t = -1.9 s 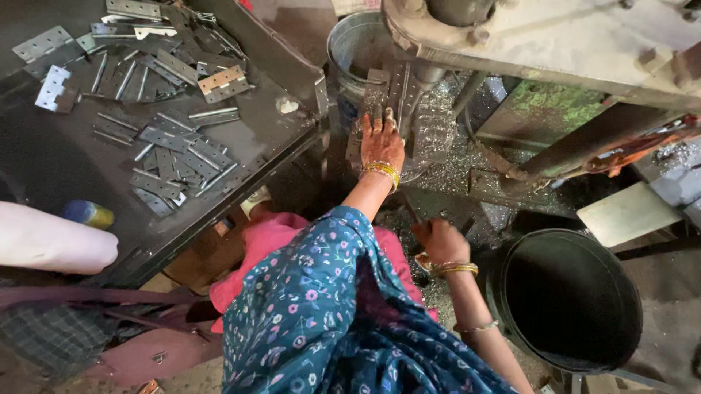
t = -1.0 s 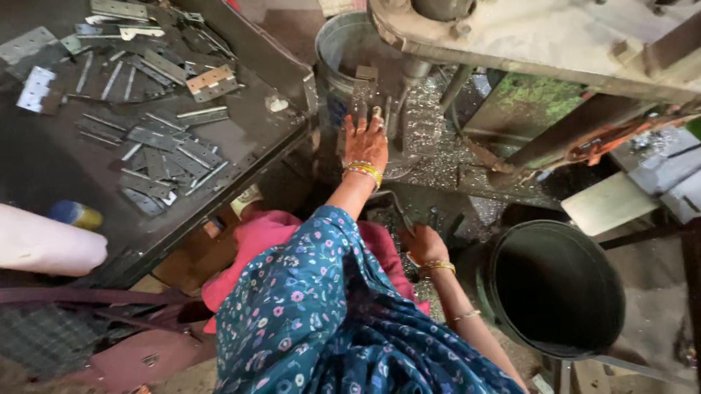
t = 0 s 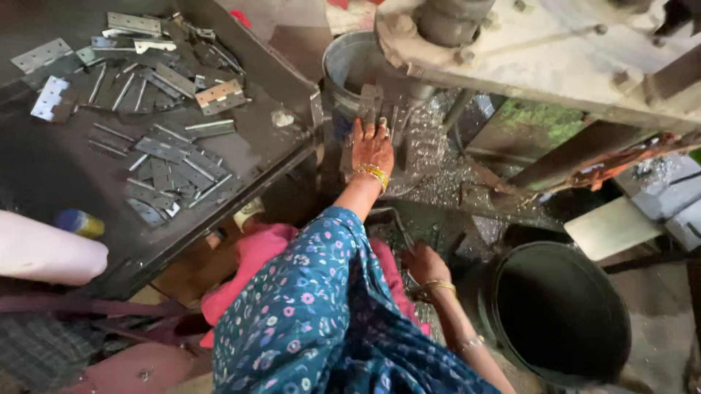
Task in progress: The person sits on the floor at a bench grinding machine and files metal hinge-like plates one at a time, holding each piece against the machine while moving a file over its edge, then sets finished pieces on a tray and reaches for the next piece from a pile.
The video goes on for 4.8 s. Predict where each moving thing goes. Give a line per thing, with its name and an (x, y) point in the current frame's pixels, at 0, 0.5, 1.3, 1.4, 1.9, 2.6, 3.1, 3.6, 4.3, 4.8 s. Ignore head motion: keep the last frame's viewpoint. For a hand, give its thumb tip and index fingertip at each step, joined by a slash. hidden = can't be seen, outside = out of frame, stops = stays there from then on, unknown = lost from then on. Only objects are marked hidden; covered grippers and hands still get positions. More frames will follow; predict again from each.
bent metal machine lever: (403, 233) (405, 237) (415, 213) (413, 214) (411, 218) (401, 238) (399, 236) (405, 236) (421, 227) (426, 219)
dark steel hinge: (389, 118) (390, 118) (392, 137) (386, 145) (387, 147) (386, 127) (386, 125) (389, 123) hidden hidden
folded shiny steel hinge: (210, 128) (210, 128) (210, 128) (210, 128) (210, 128) (210, 128) (210, 128) (210, 128) (210, 128) (278, 138)
left hand: (386, 143)/(385, 133) (391, 138)/(388, 124) (396, 156)/(394, 142) (387, 168)/(386, 159) (395, 179)/(386, 168) (396, 162)/(383, 152) (389, 155)/(384, 143) (388, 151)/(385, 138) (341, 148)/(334, 150) (277, 137)/(268, 120)
right hand: (402, 249)/(413, 251) (401, 252)/(416, 257) (436, 196)/(441, 199) (433, 198)/(438, 202) (429, 203)/(435, 208) (398, 260)/(410, 259) (397, 256)/(408, 251) (403, 255)/(414, 257) (439, 217)/(448, 212) (443, 204)/(452, 209)

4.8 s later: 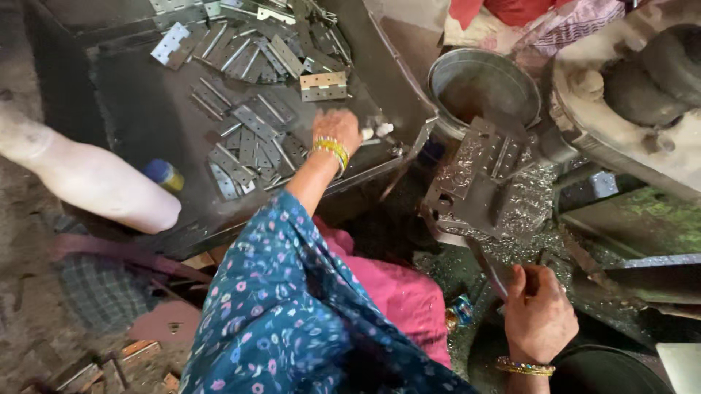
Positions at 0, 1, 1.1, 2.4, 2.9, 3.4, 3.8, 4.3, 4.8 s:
bent metal machine lever: (491, 274) (478, 253) (477, 259) (453, 261) (451, 263) (448, 276) (449, 271) (473, 265) (473, 263)
copper-tinted steel hinge: (323, 85) hidden hidden (480, 171) (485, 157) (488, 156) (489, 154) (474, 187) (487, 181)
folded shiny steel hinge: (361, 138) (361, 152) stops
steel hinge with long pin: hidden (325, 135) (340, 135) (320, 134) stops
left hand: (356, 132)/(353, 112) (329, 139)/(332, 136) (329, 129)/(328, 133) (463, 200)/(457, 189) (469, 188)/(464, 178) (471, 175)/(471, 155) (472, 169)/(473, 153) (458, 207)/(459, 187) (488, 195)/(480, 180)
right hand: (516, 266)/(524, 274) (498, 256)/(508, 262) (490, 258)/(496, 265) (448, 284)/(461, 294) (445, 286)/(461, 292) (444, 288)/(454, 293) (445, 292)/(459, 295) (493, 261)/(500, 261) (488, 259)/(494, 263)

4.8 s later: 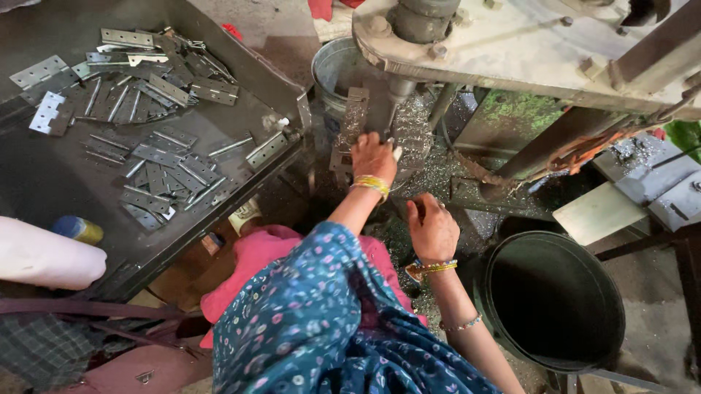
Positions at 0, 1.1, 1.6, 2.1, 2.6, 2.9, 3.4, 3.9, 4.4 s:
bent metal machine lever: (401, 210) (397, 234) (395, 234) (400, 233) (410, 215) (406, 213) (400, 217) (400, 217) (403, 228)
copper-tinted steel hinge: (380, 137) (377, 125) (374, 123) (380, 116) hidden hidden hidden hidden hidden
folded shiny steel hinge: (266, 150) (266, 150) (266, 150) (266, 150) (266, 150) (304, 141) (386, 159) (376, 133) (377, 124)
left hand: (397, 152)/(387, 142) (382, 151)/(376, 135) (375, 145)/(373, 131) (379, 141)/(377, 129) (254, 150)/(253, 147) (294, 152)/(283, 152) (383, 182)/(378, 176) (381, 163)/(375, 149) (380, 153)/(373, 141)
right hand: (410, 201)/(417, 203) (397, 250)/(410, 251) (394, 256)/(402, 259) (398, 254)/(410, 255) (421, 200)/(429, 199) (417, 206)/(424, 207) (412, 212)/(418, 213) (414, 217)/(422, 215) (404, 244)/(417, 246)

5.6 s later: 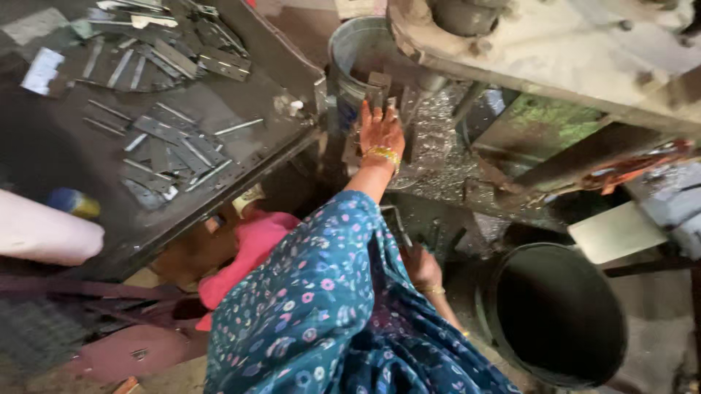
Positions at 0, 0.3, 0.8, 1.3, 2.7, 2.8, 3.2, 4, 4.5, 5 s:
bent metal machine lever: (401, 230) (412, 213) (410, 207) (406, 206) (408, 217) (403, 230) (406, 224) (422, 216) (414, 208) (410, 211)
folded shiny steel hinge: (396, 104) (389, 135) (397, 128) (398, 118) (395, 109) (396, 109) (398, 103) hidden hidden hidden
steel hinge with long pin: (240, 131) (240, 131) (240, 131) (240, 131) (240, 131) (240, 131) (240, 131) (254, 129) (262, 130) (276, 118)
left hand: (393, 125)/(391, 109) (395, 165)/(387, 144) (406, 140)/(403, 135) (402, 145)/(391, 133) (393, 133)/(388, 122) (394, 134)/(390, 119) (399, 125)/(393, 113) (262, 133)/(253, 122) (271, 135)/(255, 111) (274, 125)/(272, 116)
right hand: (398, 246)/(410, 252) (424, 205)/(436, 199) (422, 197)/(427, 197) (414, 212)/(429, 209) (410, 239)/(421, 246) (402, 245)/(413, 252) (411, 243)/(420, 246) (439, 200)/(450, 199) (427, 213)/(435, 212) (421, 213)/(431, 212)

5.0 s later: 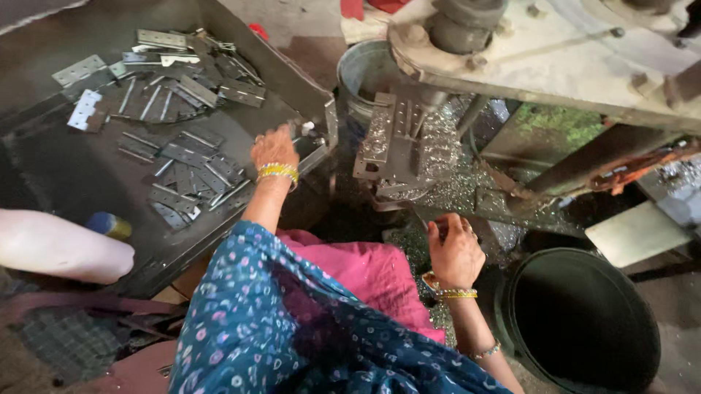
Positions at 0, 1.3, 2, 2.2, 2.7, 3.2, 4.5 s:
bent metal machine lever: (422, 222) (416, 240) (423, 229) (418, 240) (418, 241) (419, 219) (415, 240)
steel hinge with long pin: (289, 140) (402, 132) (403, 117) (401, 121) (405, 118) (402, 139) (402, 133)
left hand: (288, 146)/(286, 138) (399, 167)/(395, 154) (404, 149)/(401, 137) (402, 154)/(401, 142) (402, 137)/(400, 126) (404, 156)/(400, 142) (406, 158)/(399, 151)
right hand: (432, 224)/(443, 223) (414, 255)/(427, 259) (423, 252)/(434, 256) (415, 257)/(427, 260) (416, 259)/(427, 260) (430, 211)/(438, 211) (416, 256)/(430, 258)

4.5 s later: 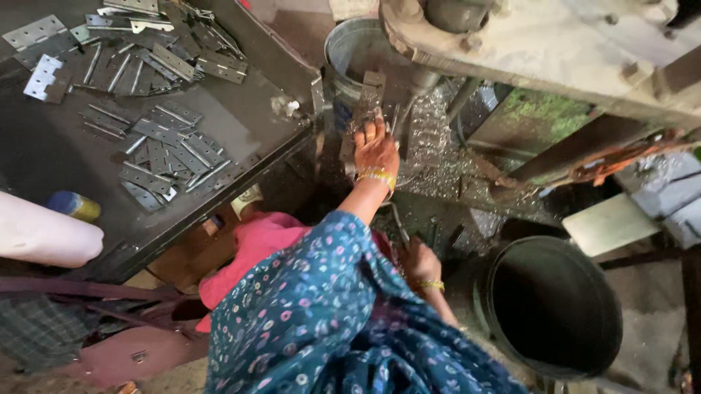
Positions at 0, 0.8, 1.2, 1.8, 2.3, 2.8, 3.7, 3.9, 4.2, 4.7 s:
bent metal machine lever: (399, 227) (404, 229) (406, 218) (420, 218) (411, 214) (405, 212) (396, 208) (400, 212) (399, 227) (401, 227)
folded grey steel hinge: (210, 177) (210, 177) (210, 177) (253, 141) (299, 117) (425, 194) (377, 143) (386, 128) (386, 119) (390, 114)
left hand: (392, 144)/(386, 136) (388, 125)/(382, 115) (355, 150)/(358, 131) (267, 148)/(265, 129) (298, 135)/(293, 124) (427, 200)/(421, 187) (380, 167)/(374, 152) (385, 151)/(381, 141) (392, 153)/(382, 134) (387, 143)/(385, 137)
right hand: (399, 243)/(412, 244) (405, 232)/(418, 241) (411, 236)/(426, 226) (435, 202)/(445, 202) (420, 208)/(429, 205) (430, 210)/(435, 190) (403, 221)/(416, 211) (402, 228)/(412, 225) (395, 248)/(408, 252) (398, 246)/(410, 246)

